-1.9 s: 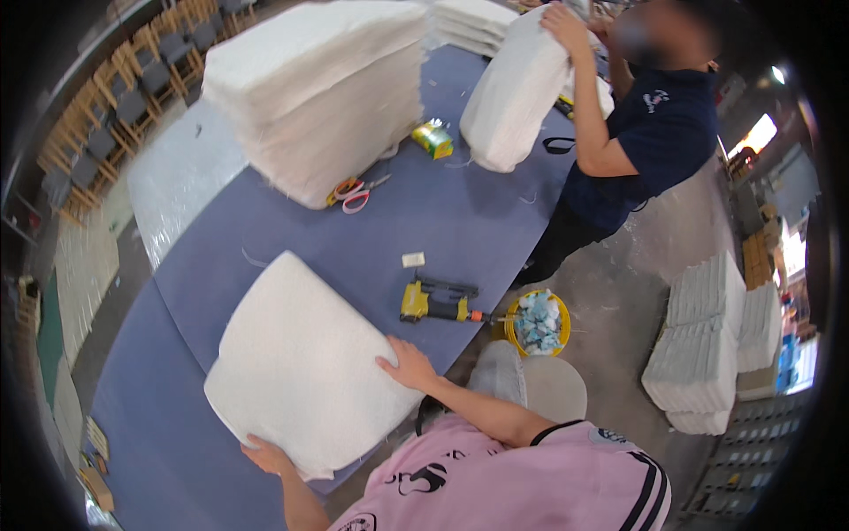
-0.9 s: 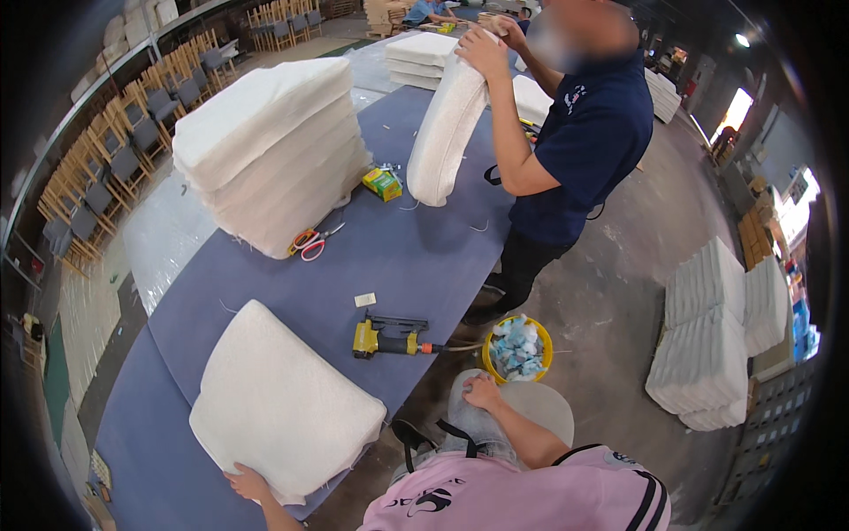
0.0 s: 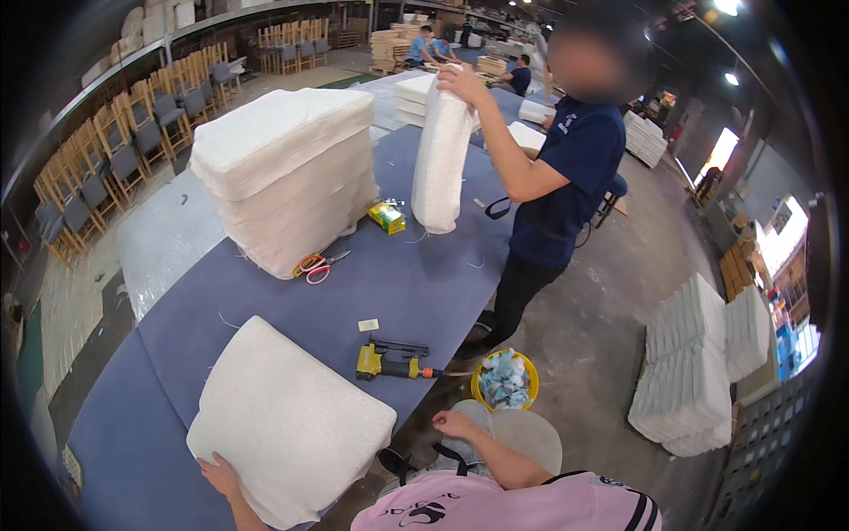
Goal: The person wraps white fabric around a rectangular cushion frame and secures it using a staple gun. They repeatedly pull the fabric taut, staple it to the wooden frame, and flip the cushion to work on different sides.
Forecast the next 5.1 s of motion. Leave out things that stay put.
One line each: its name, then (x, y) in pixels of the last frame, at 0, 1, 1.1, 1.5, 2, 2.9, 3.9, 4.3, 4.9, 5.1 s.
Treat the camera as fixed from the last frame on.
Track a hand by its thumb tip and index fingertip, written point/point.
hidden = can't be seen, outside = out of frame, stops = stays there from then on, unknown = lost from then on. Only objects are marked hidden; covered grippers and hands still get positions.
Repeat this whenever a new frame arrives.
white fabric-covered seat cushion with wooden frame: (284, 422) (281, 425) (281, 426) (267, 427) (282, 424) (281, 426) (288, 427) (284, 428) stops
right hand: (434, 424)/(434, 419) (324, 307)/(326, 307) (296, 321)/(301, 322) (258, 376)/(259, 351) (238, 424)/(230, 413) (284, 304)/(284, 285) (282, 354)/(288, 333) (274, 387)/(278, 357) (316, 400)/(316, 373) (321, 435)/(312, 410)

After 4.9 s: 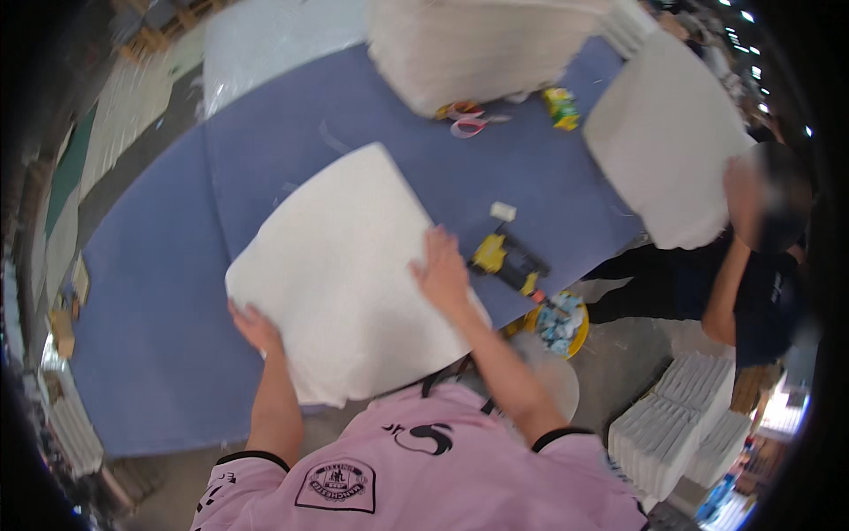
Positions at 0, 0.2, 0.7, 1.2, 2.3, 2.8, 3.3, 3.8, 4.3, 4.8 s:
white fabric-covered seat cushion with wooden frame: (348, 279) (352, 278) (348, 282) (299, 272) (473, 190) (388, 218) (345, 155) (363, 212) (411, 254) (415, 239)
left hand: (247, 307)/(229, 301) (245, 307)/(227, 303) (276, 358)/(273, 361) (172, 335)/(162, 337) (463, 7)/outside (301, 16)/(279, 59) (137, 137)/(164, 130) (174, 241)/(173, 210) (491, 240)/(475, 120) (536, 175)/(534, 125)
right hand: (411, 265)/(425, 234) (401, 310)/(405, 277) (448, 312)/(463, 287) (417, 290)/(422, 272) (474, 345)/(558, 293) (465, 362)/(530, 285) (460, 189)/(495, 125) (505, 180)/(523, 156) (537, 188)/(490, 235) (539, 218)/(516, 269)

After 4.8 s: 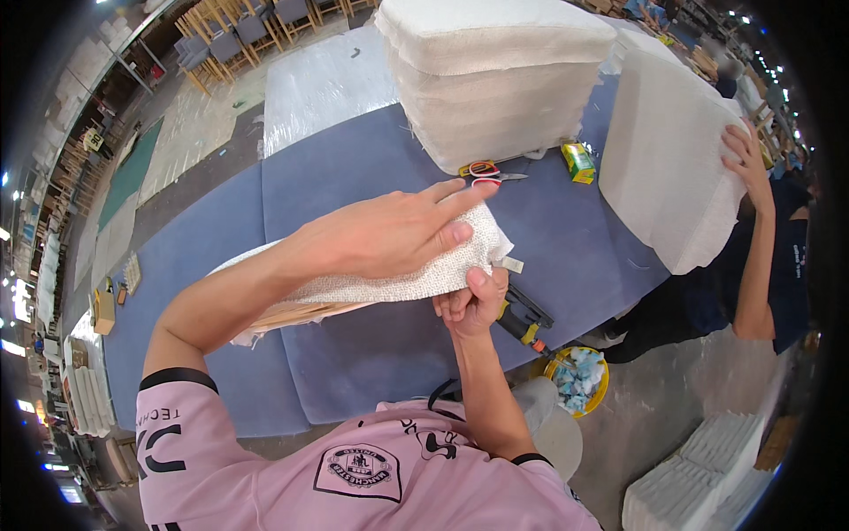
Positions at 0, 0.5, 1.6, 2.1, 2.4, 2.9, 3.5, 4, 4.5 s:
white fabric-covered seat cushion with wooden frame: (371, 275) (369, 265) (356, 235) (357, 264) (360, 293) (374, 318) (375, 324) (371, 335) (374, 343)
small cream rectangular block: (512, 264) (512, 264) (512, 264) hidden hidden hidden (539, 236) (494, 317) (497, 327)
left hand: (466, 229)/(482, 187) (462, 246)/(494, 215) (453, 202)/(478, 171) (468, 258)/(433, 148) (470, 288)/(432, 223) (482, 314)/(447, 251) (476, 320)/(434, 217) (484, 331)/(440, 224) (494, 341)/(448, 236)
right hand: (476, 266)/(461, 309) (486, 256)/(454, 267) (469, 211)/(443, 236) (524, 245)/(507, 255) (506, 266)/(512, 260) (503, 263)/(510, 258) (531, 225)/(543, 197) (487, 312)/(496, 281) (493, 323)/(497, 291)

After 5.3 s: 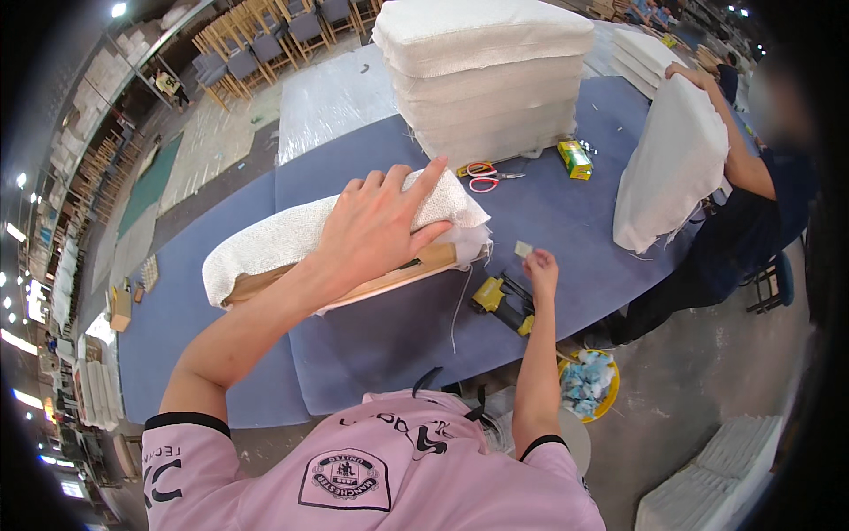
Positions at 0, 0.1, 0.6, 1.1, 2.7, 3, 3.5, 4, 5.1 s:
white fabric-covered seat cushion with wooden frame: (345, 246) (343, 241) (344, 240) (341, 244) (358, 256) (362, 259) (348, 267) (352, 262) (274, 119)
yellow and black staple gun: (504, 303) (504, 303) (495, 290) (489, 226) (472, 277) (479, 315) (471, 308) stops
small cream rectangular block: (524, 250) (533, 258) (541, 270) stops
left hand: (443, 225)/(442, 157) (438, 204)/(434, 143) (437, 173)/(436, 124) (421, 178)/(427, 127) (473, 175)/(458, 167) (485, 164)/(462, 156) (476, 202)/(472, 181) (491, 183)/(501, 159) (413, 128)/(440, 23)
right hand: (527, 254)/(534, 249) (511, 279)/(523, 267) (497, 301)/(501, 268) (451, 243)/(467, 208) (445, 291)/(451, 248) (452, 307)/(454, 285) (448, 326)/(450, 313) (461, 321)/(460, 316) (464, 321)/(463, 316)

